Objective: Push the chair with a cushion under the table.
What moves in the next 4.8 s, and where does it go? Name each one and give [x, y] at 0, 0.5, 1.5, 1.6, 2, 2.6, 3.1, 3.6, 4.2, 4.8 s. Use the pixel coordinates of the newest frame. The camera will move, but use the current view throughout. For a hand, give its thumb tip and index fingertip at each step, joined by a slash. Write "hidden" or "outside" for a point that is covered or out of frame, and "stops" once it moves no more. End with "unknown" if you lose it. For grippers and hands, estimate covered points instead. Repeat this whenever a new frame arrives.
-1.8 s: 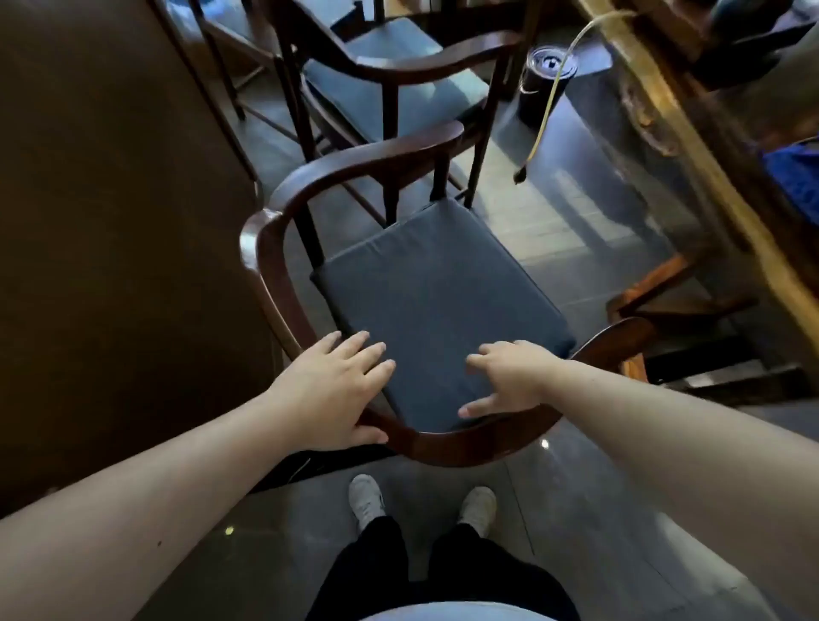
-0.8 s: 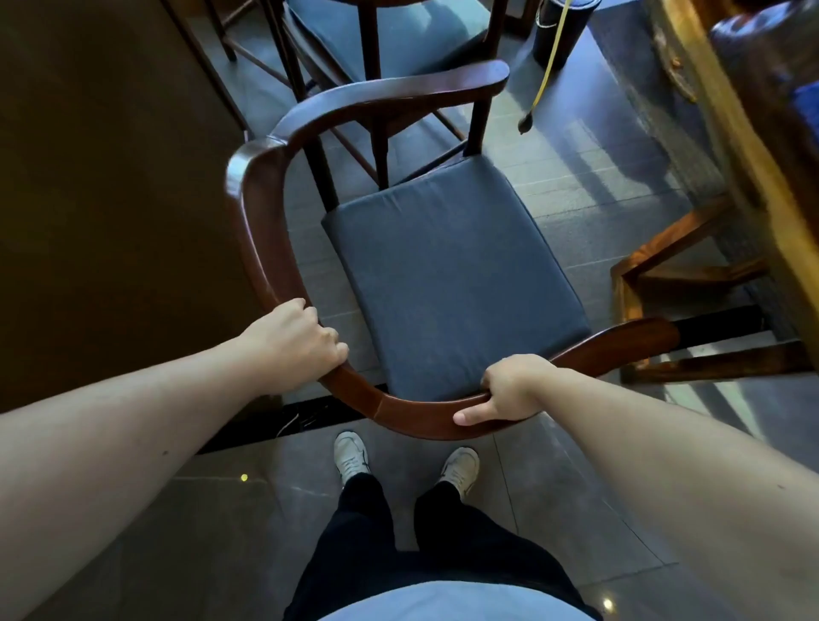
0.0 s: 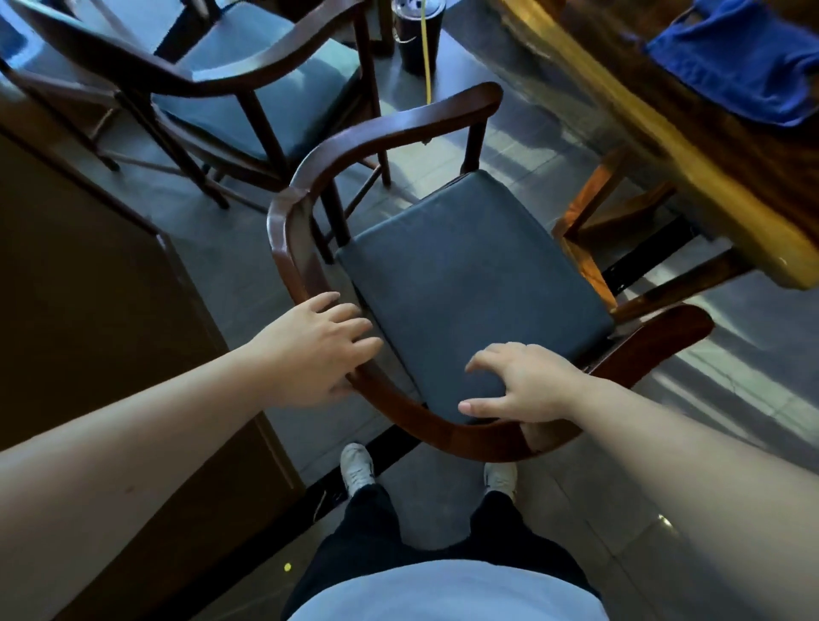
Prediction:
wooden armchair with blue-grey cushion: [471, 289] [442, 267] [436, 228] [438, 223] [446, 218] [476, 231] [492, 226] [497, 220] [529, 226] [536, 232]
left hand: [363, 389]/[380, 345] [307, 338]/[338, 293] [295, 258]/[313, 267] [299, 245]/[318, 254] [297, 233]/[326, 229] [359, 272]/[373, 259] [366, 222]/[386, 222] [392, 280]/[421, 274] [470, 313]/[467, 301] [479, 314]/[498, 296]
right hand: [460, 402]/[466, 370] [369, 383]/[393, 345] [343, 363]/[362, 347] [343, 348]/[361, 334] [355, 339]/[373, 314] [456, 377]/[449, 343] [437, 335]/[444, 311] [452, 363]/[466, 350] [541, 392]/[544, 382] [516, 367]/[524, 339]

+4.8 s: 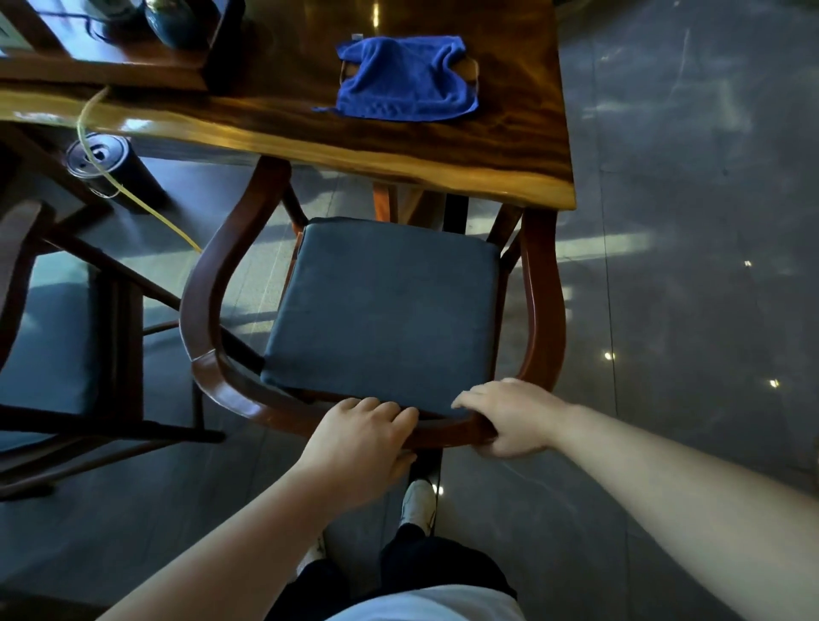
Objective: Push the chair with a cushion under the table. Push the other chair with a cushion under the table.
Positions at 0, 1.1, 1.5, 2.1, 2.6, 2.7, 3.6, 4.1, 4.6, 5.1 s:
wooden armchair with blue-grey cushion: [386, 314] outside stops
wooden armchair with blue-grey cushion: [45, 343] [45, 343] [45, 343] outside outside outside outside outside outside outside
left hand: [414, 446]/[412, 410] outside outside outside outside outside outside outside outside outside
right hand: [472, 444]/[455, 410] outside outside outside outside/[1, 367] outside/[6, 376] outside outside outside outside

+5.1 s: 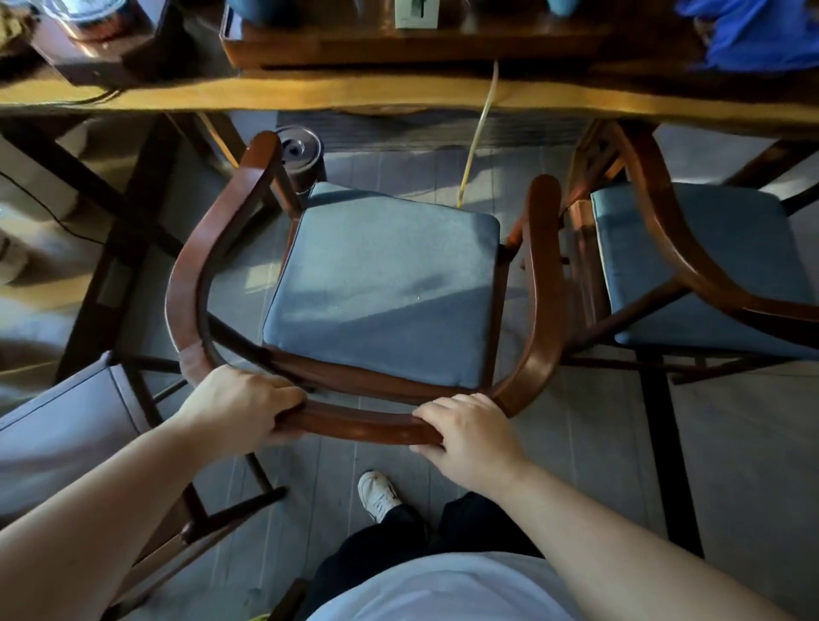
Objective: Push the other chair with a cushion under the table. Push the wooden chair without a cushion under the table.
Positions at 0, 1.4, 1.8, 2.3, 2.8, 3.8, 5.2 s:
wooden armchair with blue-grey cushion: [386, 284] [464, 219] [477, 207] [482, 202] [70, 263] stops
wooden chair without cushion: [70, 448] [70, 448] [70, 448] [70, 448] [70, 448] [70, 448] outside
left hand: [293, 435]/[290, 410] [435, 354]/[421, 332] [468, 343]/[453, 320] [483, 333]/[474, 282] [266, 430]/[231, 395] outside outside
right hand: [413, 444]/[419, 418] [536, 360]/[536, 336] [569, 333]/[563, 309] [548, 338]/[534, 288] [376, 357]/[344, 318] outside outside

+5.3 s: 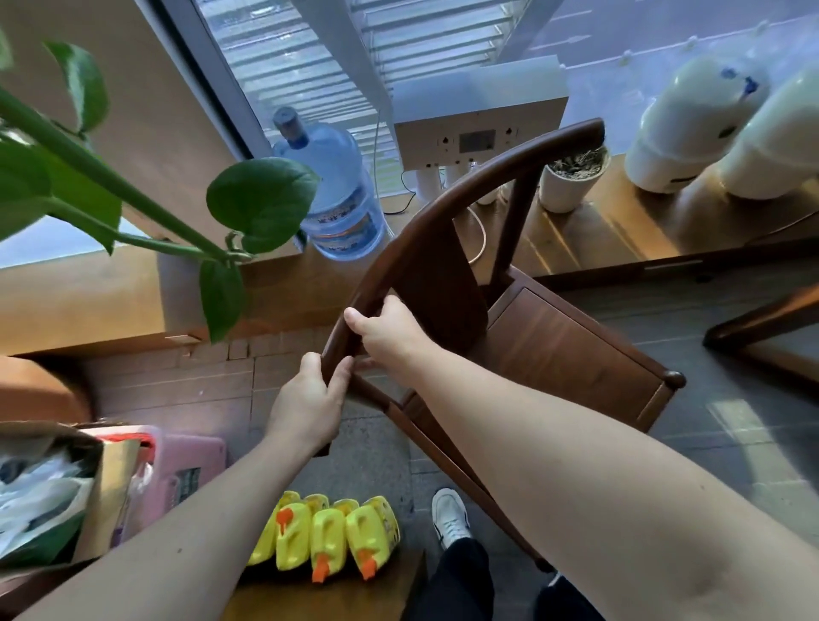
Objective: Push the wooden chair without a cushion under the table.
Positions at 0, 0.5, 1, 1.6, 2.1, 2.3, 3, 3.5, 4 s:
wooden chair without cushion: [544, 378] [610, 402] [696, 431] [704, 436] [719, 451] [757, 470] [794, 486] outside outside
left hand: [349, 357]/[333, 374] [486, 450]/[461, 472] [647, 547]/[592, 500] [632, 364]/[684, 368] [683, 373]/[698, 376] [742, 404]/[758, 407] [805, 415]/[801, 418] outside outside
right hand: [346, 311]/[362, 311] [456, 387]/[466, 385] [650, 490]/[632, 474] [683, 580]/[695, 563] [721, 581]/[732, 571] outside outside outside outside

